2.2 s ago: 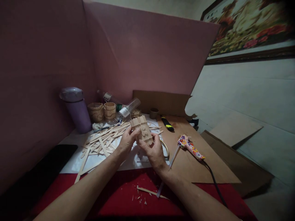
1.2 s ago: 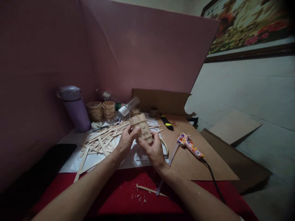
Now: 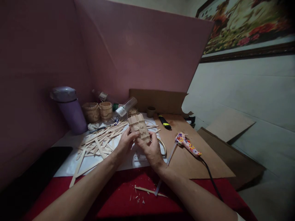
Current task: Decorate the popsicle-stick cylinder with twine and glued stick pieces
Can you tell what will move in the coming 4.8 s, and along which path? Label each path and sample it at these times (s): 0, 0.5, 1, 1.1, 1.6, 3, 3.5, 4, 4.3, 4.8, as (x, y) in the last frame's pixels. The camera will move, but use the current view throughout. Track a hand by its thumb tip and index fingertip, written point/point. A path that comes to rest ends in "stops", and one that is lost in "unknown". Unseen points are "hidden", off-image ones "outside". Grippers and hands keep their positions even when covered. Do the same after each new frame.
popsicle-stick cylinder with twine: (139, 129) (137, 129) (140, 131) (140, 131) (143, 129) (162, 119) (167, 117) stops
left hand: (140, 131)/(140, 127) (138, 130)/(140, 129) (140, 133)/(143, 130) (139, 133)/(143, 129) (142, 135)/(145, 125) (119, 120)/(119, 122) (125, 135)/(125, 136) (128, 140)/(124, 144) (128, 142)/(124, 143) (126, 139)/(125, 140)
right hand: (136, 138)/(144, 132) (147, 131)/(145, 131) (144, 130)/(143, 129) (144, 131)/(143, 129) (136, 139)/(144, 127) (156, 125)/(164, 123) (161, 123)/(169, 121) stops

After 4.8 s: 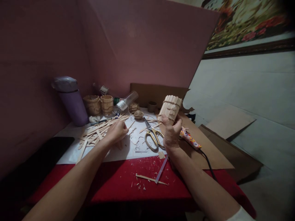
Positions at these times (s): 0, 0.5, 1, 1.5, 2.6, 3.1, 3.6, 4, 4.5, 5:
popsicle-stick cylinder with twine: (170, 109) (153, 116) (151, 116) (149, 117) (164, 111) (157, 114) (134, 125) (137, 121) (136, 121) (137, 124)
short wooden popsicle stick: (131, 126) (127, 115) (127, 112) (127, 110) (128, 115) hidden hidden hidden hidden hidden
wooden popsicle stick piece: hidden hidden hidden hidden hidden hidden hidden (153, 122) (162, 122) (151, 118)
left hand: (127, 131)/(126, 132) (130, 120)/(128, 124) (131, 119)/(128, 122) (132, 120)/(127, 124) (127, 123)/(126, 126) (122, 125)/(122, 125) (136, 121)/(131, 118) (132, 123)/(130, 113) (144, 127)/(143, 122) (139, 127)/(138, 127)
right hand: (163, 115)/(172, 112) (150, 121)/(156, 117) (146, 123)/(154, 117) (145, 124)/(153, 118) (159, 115)/(166, 114) (154, 117)/(160, 114) (137, 129)/(139, 121) (159, 125)/(154, 125) (169, 123)/(166, 124) (154, 123)/(152, 123)

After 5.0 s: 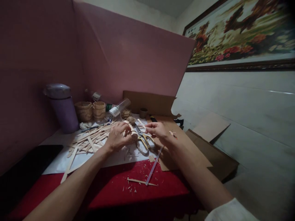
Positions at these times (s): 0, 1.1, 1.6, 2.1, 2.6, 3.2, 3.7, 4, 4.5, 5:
gold-handled scissors: (142, 139) (142, 139) (142, 139) (142, 139) (142, 139) (142, 139) (139, 137) (144, 136) (134, 132) (131, 125)
wooden popsicle stick piece: (142, 124) (124, 132) (125, 131) (127, 126) (130, 128) (128, 117) (122, 114) (121, 113) (119, 110) (125, 112)
left hand: (131, 133)/(130, 133) (121, 118)/(120, 123) (122, 117)/(121, 123) (124, 119)/(125, 121) (122, 116)/(126, 125) (131, 125)/(128, 130) (127, 123)/(125, 125) (125, 122)/(123, 126) (126, 121)/(123, 125) (128, 122)/(125, 128)
right hand: (145, 129)/(144, 129) (133, 126)/(130, 132) (129, 133)/(130, 142) (131, 133)/(132, 141) (142, 130)/(136, 131) (147, 130)/(147, 133) (143, 142)/(144, 137) (146, 141)/(152, 143) (132, 138)/(136, 140) (133, 136)/(134, 141)

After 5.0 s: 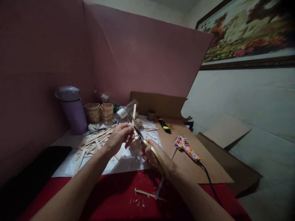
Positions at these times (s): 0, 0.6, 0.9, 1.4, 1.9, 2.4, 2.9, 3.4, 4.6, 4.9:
gold-handled scissors: (145, 144) (146, 145) (146, 145) (145, 146) (144, 147) (146, 147) (144, 147) (145, 148) (148, 150) (154, 145)
wooden popsicle stick piece: (134, 115) (139, 116) (138, 116) (138, 116) (140, 116) (141, 117) (140, 117) (140, 116) (142, 119) (141, 131)
left hand: (136, 127)/(133, 132) (140, 128)/(136, 135) (140, 127)/(137, 134) (141, 128)/(137, 136) (142, 129)/(136, 136) (142, 129)/(137, 138) (142, 130)/(137, 139) stops
right hand: (142, 144)/(142, 147) (146, 147)/(142, 149) (148, 149)/(142, 148) (141, 151)/(137, 149) (136, 154)/(138, 150) (141, 148)/(139, 149) (135, 151)/(138, 149) (136, 151)/(138, 149) (140, 150)/(140, 153) unknown

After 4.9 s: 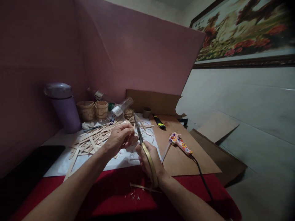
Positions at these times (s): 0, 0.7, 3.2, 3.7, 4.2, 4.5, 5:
gold-handled scissors: (147, 140) (159, 131) hidden (142, 147) (144, 146) (153, 137) (149, 135)
wooden popsicle stick piece: (135, 128) (144, 141) (134, 128) (136, 129) (135, 126) (133, 126) (127, 128)
left hand: (136, 129)/(131, 134) (143, 142)/(139, 149) (137, 127)/(133, 134) (139, 129)/(134, 136) (138, 127)/(134, 133) (136, 128)/(132, 132) (129, 126)/(127, 130)

